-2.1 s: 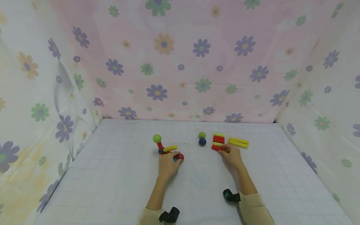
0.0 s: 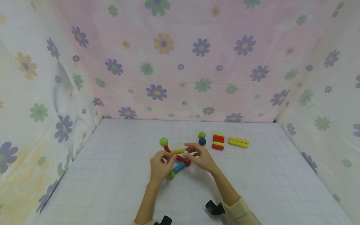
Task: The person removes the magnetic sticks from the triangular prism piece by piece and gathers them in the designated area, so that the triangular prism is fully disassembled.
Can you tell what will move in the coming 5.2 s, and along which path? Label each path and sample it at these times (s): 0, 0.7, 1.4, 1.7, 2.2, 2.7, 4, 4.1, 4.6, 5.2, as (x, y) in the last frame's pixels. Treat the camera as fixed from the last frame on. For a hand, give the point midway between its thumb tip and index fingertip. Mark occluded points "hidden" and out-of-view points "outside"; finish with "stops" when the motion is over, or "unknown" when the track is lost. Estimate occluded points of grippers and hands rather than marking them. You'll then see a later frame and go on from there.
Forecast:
long yellow magnetic stick: (178, 151) (180, 152) (184, 151) (184, 152) (185, 149) (194, 147) (240, 148) (240, 148) stops
green magnetic ball: (164, 142) (169, 141) (172, 145) stops
short red magnetic stick: (167, 149) (169, 148) (173, 153) stops
short light blue magnetic stick: (179, 167) (181, 169) (187, 170) stops
short red magnetic stick: hidden (171, 164) (176, 168) stops
green magnetic ball: (170, 174) (172, 175) (181, 179) stops
left hand: (177, 158) (172, 141) (177, 157) stops
right hand: (188, 151) (187, 151) (192, 148) (192, 149) (192, 149) (203, 148) (251, 150) (251, 150) (251, 149) (244, 146)

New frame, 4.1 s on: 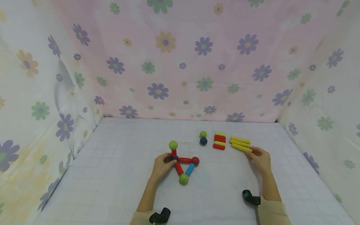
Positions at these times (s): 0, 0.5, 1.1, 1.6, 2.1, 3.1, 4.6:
green magnetic ball: (173, 145) (173, 145) (173, 145) (173, 145) (173, 145) (187, 148) (192, 142)
right hand: (252, 150) (252, 149) (246, 146) (203, 142) (180, 142) (189, 149) (194, 144)

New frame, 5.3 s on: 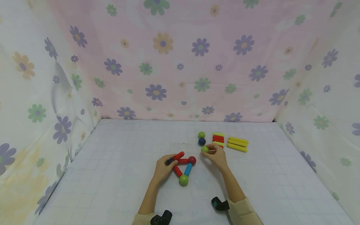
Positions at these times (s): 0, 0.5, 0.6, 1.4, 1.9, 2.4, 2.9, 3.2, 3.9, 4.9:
short red magnetic stick: (178, 156) (178, 156) (178, 156) (178, 156) (178, 156) (187, 150) (213, 149) (220, 150) stops
right hand: (208, 150) (206, 151) (207, 150) (194, 150) (182, 156) (192, 152) (218, 151) (227, 152) (227, 151) (208, 154)

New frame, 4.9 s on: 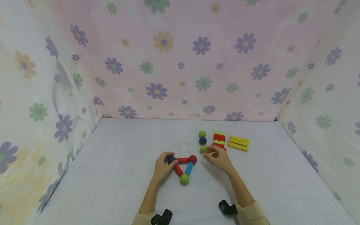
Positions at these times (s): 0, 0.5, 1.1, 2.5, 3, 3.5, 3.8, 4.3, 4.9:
red magnetic ball: (193, 159) (192, 160) (193, 160) (193, 159) (200, 157) (203, 158) stops
short light blue magnetic stick: (189, 169) (187, 169) (184, 169) (179, 163) stops
dark blue magnetic ball: (172, 160) (172, 159) (172, 155) (177, 147) stops
short red magnetic stick: (178, 170) (176, 168) (175, 165) (174, 154) stops
green magnetic ball: (184, 179) (182, 178) (177, 176) (168, 163) stops
right hand: (209, 153) (193, 160) (191, 161) (194, 159) (203, 157) (206, 158) (208, 158) (210, 157) (188, 155)

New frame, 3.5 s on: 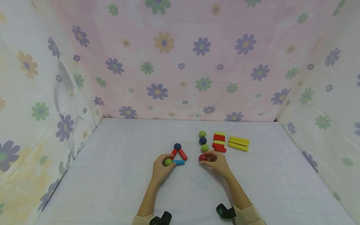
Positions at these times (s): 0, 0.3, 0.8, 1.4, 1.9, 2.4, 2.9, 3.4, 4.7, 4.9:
short red magnetic stick: (183, 154) (183, 154) (183, 154) (183, 154) (183, 155) (183, 154) (184, 153) (182, 154) (221, 151) (220, 153)
right hand: (206, 158) (208, 158) (210, 157) (188, 154) (186, 155) (186, 154) (187, 153) (186, 154) (228, 151) (228, 152)

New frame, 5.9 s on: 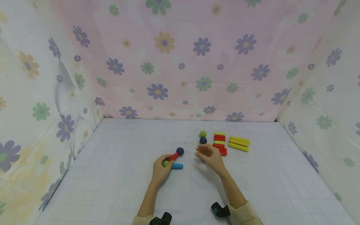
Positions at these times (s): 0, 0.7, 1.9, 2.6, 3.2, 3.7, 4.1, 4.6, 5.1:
short light blue magnetic stick: (177, 166) (179, 166) (195, 153) (219, 152) (221, 156) stops
dark blue magnetic ball: (180, 151) (180, 152) (179, 148) (180, 149) (180, 149) (181, 149) (183, 152) (187, 160) (187, 159)
right hand: (201, 151) (181, 166) (199, 155) (224, 153) (228, 157) (228, 157) (228, 157) (212, 153) (190, 155)

